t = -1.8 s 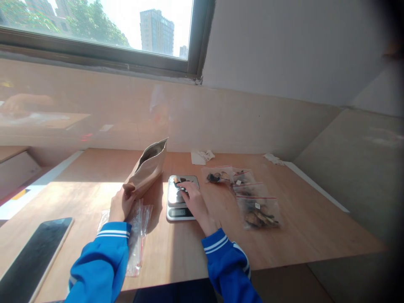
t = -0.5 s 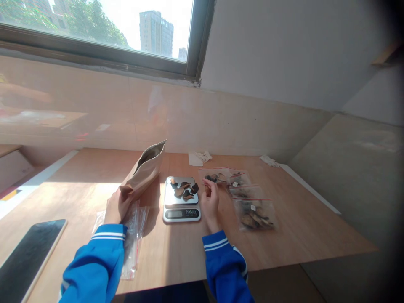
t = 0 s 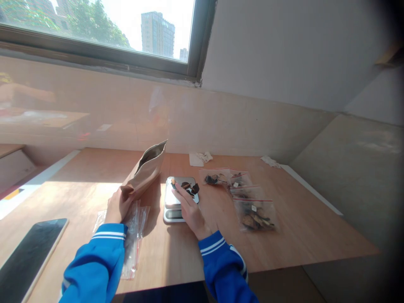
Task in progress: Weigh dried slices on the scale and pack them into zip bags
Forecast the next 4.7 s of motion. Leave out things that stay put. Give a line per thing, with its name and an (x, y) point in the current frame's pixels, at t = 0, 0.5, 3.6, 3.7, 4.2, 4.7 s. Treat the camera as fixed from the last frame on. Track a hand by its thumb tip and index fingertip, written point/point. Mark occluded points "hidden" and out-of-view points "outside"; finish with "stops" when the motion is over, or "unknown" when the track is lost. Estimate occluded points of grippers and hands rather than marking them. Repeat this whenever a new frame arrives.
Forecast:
brown paper pouch with red label: (146, 173) (146, 172) (149, 190) (150, 188) (153, 182) (145, 171)
long dried brown slice: hidden hidden hidden hidden (185, 178) (193, 197)
right hand: (185, 202)/(174, 189) (179, 205)/(165, 195) unknown

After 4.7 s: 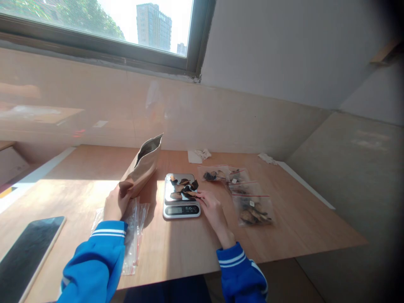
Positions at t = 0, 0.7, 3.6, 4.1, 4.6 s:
brown paper pouch with red label: (143, 168) (143, 168) (154, 187) stops
right hand: (199, 199)/(194, 197) (210, 194)/(198, 184) unknown

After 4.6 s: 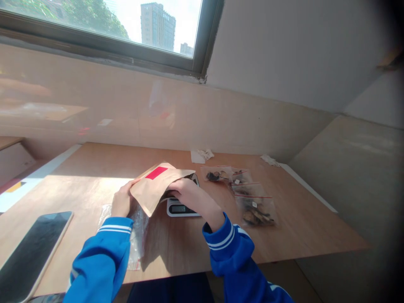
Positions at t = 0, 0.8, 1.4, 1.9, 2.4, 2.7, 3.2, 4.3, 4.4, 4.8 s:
brown paper pouch with red label: (157, 185) (154, 168) stops
small dried brown slice: hidden (214, 189) (211, 195) (208, 203) (208, 203) (208, 203) (209, 199) (214, 198) stops
oval dried brown slice: hidden (212, 184) (211, 192) (208, 178) (193, 177) stops
left hand: (137, 190)/(140, 181) (138, 189)/(137, 188) stops
right hand: (170, 191)/(158, 193) (215, 192)/(212, 187) (209, 196)/(212, 194) (206, 179)/(206, 178) (205, 181)/(196, 179) (218, 191)/(209, 187) (215, 195)/(211, 192) (205, 187)/(206, 184) (203, 186)/(204, 184) (203, 185)/(199, 184)

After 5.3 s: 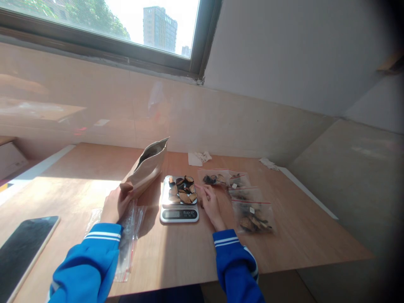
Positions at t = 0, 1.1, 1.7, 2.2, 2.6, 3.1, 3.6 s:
brown paper pouch with red label: (147, 168) (132, 164) (143, 170) (135, 162) stops
clear zip bag with red seal: hidden hidden hidden (129, 236) (116, 240) (141, 224) (154, 227)
left hand: (135, 188)/(131, 191) (128, 185)/(113, 179) (132, 188)/(115, 187) (121, 184)/(104, 174) (135, 233)/(134, 217) (147, 229)/(148, 207) (142, 222)/(150, 208)
right hand: (202, 189)/(196, 185) (205, 195)/(199, 192) (206, 195)/(200, 192) (207, 194)/(201, 192) (206, 202)/(203, 196) (179, 218)/(173, 222) (170, 218)/(173, 228)

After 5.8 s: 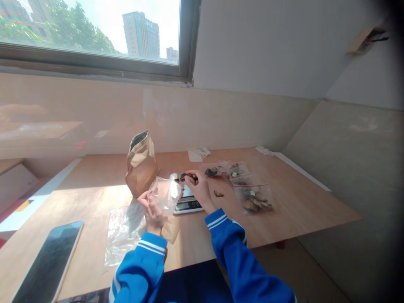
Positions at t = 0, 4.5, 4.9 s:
bunch of dried brown slices: (188, 178) (176, 174) (160, 190)
right hand: (188, 178)/(186, 175) (172, 178)/(173, 170) (162, 188)/(158, 179)

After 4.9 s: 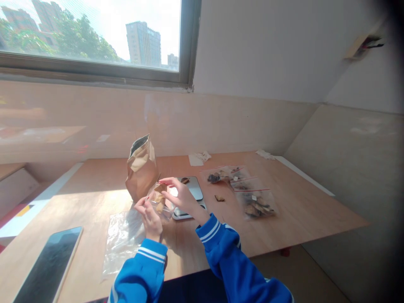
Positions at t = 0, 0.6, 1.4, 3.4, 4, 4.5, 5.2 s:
clear zip bag with red seal: (161, 204) (161, 204) (159, 203) (169, 205) (188, 218) (196, 216) (191, 223)
bunch of dried brown slices: (161, 195) (161, 201) (160, 201) (168, 204) (186, 219) (196, 218) (191, 226)
left hand: (145, 202)/(146, 198) (144, 203)/(145, 201) (143, 202)/(145, 201) (153, 214)/(156, 204) (166, 208)/(172, 204) (183, 211)/(187, 201) (167, 208)/(175, 208)
right hand: (163, 193)/(158, 183) (180, 185)/(176, 178) (165, 188)/(165, 174) (181, 208)/(179, 202) (214, 208)/(200, 204) (216, 210)/(206, 197) (216, 207)/(207, 207)

